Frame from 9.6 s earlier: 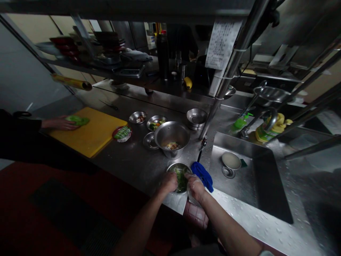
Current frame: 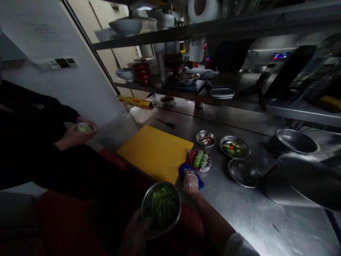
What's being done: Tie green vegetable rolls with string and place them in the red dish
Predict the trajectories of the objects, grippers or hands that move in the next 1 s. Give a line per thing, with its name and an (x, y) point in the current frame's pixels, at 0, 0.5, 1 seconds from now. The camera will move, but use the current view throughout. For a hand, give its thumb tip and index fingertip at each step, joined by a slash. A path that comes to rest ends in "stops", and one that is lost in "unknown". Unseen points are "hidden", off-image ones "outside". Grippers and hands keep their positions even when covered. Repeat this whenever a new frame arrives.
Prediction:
steel bowl of green vegetable strips: (161, 208) (196, 194) (223, 184)
blue cloth: (190, 174) (211, 204) (253, 189)
right hand: (186, 177)/(184, 172) (200, 217)/(196, 204) (259, 198)/(251, 189)

